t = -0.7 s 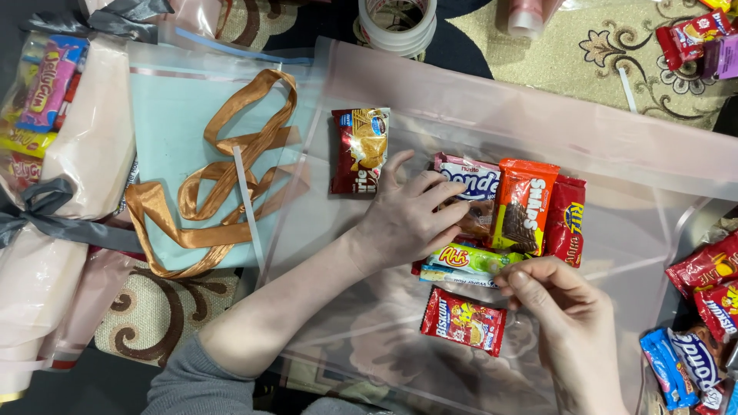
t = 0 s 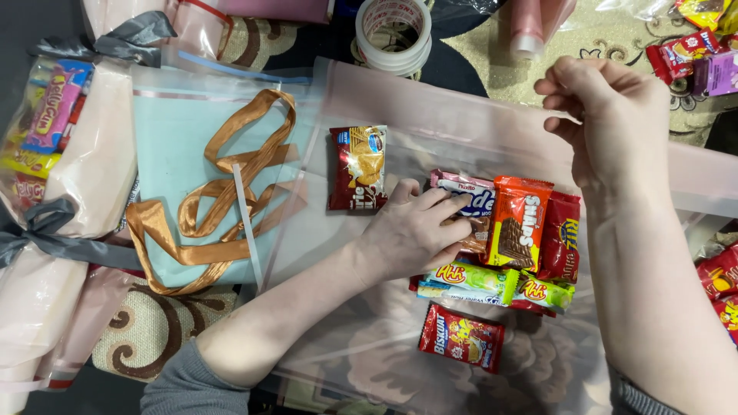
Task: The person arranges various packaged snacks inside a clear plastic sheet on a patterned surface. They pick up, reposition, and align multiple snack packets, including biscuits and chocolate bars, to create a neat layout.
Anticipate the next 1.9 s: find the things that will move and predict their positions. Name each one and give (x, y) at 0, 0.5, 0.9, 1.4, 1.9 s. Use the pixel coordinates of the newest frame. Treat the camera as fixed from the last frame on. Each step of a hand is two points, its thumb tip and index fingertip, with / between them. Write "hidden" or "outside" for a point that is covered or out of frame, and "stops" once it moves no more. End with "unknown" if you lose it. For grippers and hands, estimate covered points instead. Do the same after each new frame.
strip of clear adhesive tape: (508, 249) (520, 222) (487, 279) (467, 292) (471, 286)
left hand: (462, 235)/(454, 230) (465, 231)/(459, 221) (458, 221)/(458, 213) (460, 227)/(453, 218) (445, 263)/(443, 257)
right hand: (559, 65)/(558, 79) (544, 198)/(539, 215) (516, 279)/(506, 283) (499, 305)/(489, 293) (516, 307)/(503, 293)

